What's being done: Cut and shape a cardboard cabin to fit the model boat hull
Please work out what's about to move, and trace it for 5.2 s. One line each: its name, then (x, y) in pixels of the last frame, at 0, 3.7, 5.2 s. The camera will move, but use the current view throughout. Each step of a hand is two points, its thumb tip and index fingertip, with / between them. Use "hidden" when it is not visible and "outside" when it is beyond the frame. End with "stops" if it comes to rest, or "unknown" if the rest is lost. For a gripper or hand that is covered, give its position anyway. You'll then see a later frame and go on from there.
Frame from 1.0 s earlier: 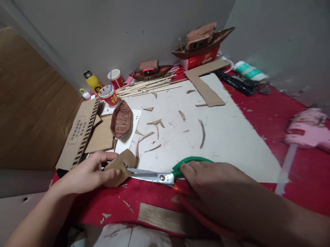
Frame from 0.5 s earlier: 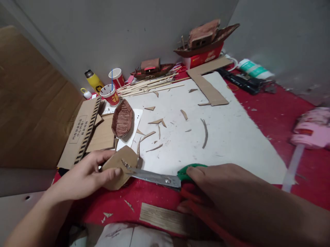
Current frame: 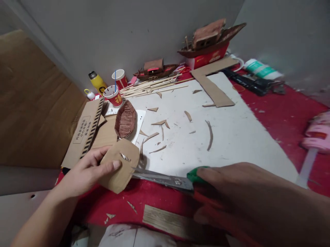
scissors with green and red handles: (181, 183) (175, 175) (176, 173)
folded cardboard cabin piece: (120, 165) (127, 140) (122, 137)
left hand: (123, 163)/(128, 153) (117, 161)/(124, 165) (122, 154)/(121, 150)
right hand: (199, 199)/(214, 203) (182, 191)/(198, 207) (181, 196)/(196, 200)

